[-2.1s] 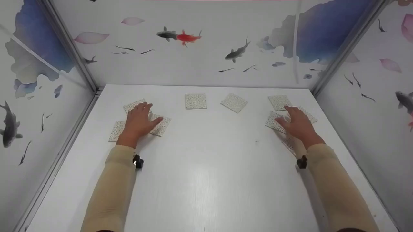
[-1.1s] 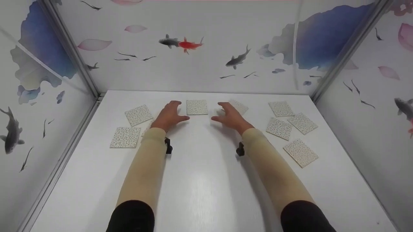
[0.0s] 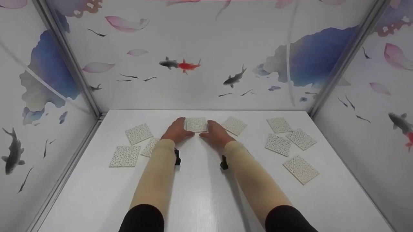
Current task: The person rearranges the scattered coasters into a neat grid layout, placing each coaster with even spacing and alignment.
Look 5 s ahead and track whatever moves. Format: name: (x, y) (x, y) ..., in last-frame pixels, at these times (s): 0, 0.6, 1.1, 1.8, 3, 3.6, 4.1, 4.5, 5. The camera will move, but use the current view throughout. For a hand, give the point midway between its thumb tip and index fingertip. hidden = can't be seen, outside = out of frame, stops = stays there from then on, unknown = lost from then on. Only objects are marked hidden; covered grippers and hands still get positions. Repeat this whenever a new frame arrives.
square cream speckled coaster: (196, 124) (197, 125) (196, 125) (197, 125) (198, 130) (195, 137) (193, 140) stops
left hand: (192, 126) (193, 126) (194, 126) (196, 127) (195, 131) (192, 138) (191, 141) stops
right hand: (207, 128) (205, 127) (204, 130) (204, 128) (207, 133) (204, 140) (203, 143) (201, 143) (200, 146)

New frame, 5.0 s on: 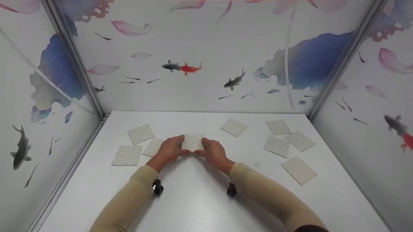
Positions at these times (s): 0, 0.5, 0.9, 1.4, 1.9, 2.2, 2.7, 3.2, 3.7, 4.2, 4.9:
left hand: (190, 144) (191, 149) (191, 149) (190, 149) (193, 146) (200, 142) (217, 133) (226, 129) (227, 129) (230, 128) (232, 128)
right hand: (201, 147) (201, 154) (202, 155) (201, 155) (206, 147) (216, 142) (236, 135) (245, 129) (244, 131) stops

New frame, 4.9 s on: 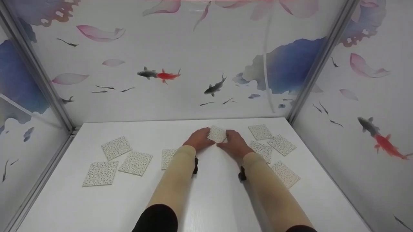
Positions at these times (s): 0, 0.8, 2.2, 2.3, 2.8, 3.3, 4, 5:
square cream speckled coaster: (217, 134) (216, 134) (201, 143) (200, 144) (197, 149) (196, 148) (197, 153) (198, 156)
left hand: (215, 135) (215, 136) (200, 145) (199, 146) (194, 151) (193, 150) (193, 157) (192, 162)
right hand: (224, 137) (224, 137) (212, 146) (211, 147) (208, 150) (207, 149) (208, 154) (208, 155)

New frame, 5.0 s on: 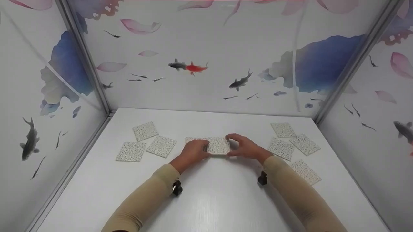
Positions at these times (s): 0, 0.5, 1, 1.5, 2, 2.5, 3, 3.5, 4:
left hand: (213, 151) (212, 152) (211, 150) (211, 150) (210, 151) (212, 151) (208, 153) (201, 158) (200, 162)
right hand: (229, 146) (228, 147) (228, 148) (228, 148) (228, 149) (228, 148) (233, 146) (242, 148) (248, 152)

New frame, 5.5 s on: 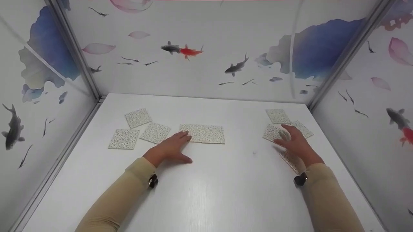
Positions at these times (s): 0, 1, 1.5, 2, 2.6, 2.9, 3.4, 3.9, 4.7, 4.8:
square cream speckled coaster: (276, 135) (276, 135) (274, 134) (272, 131) (261, 130) (253, 130) (244, 132) (238, 132) (235, 134) (235, 135)
right hand: (280, 133) (275, 135) (274, 135) (273, 133) (262, 133) (254, 132) (245, 134) (239, 135) (236, 136) (236, 136)

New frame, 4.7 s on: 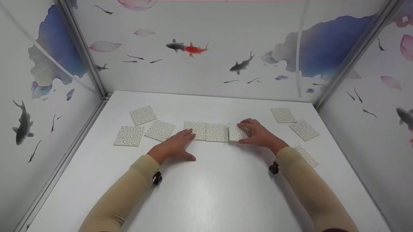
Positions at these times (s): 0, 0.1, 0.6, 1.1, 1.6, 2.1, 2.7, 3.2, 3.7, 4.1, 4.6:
right hand: (240, 134) (240, 135) (239, 136) (239, 136) (239, 136) (239, 136) (240, 136) (254, 133) (283, 140) (296, 149) (300, 157)

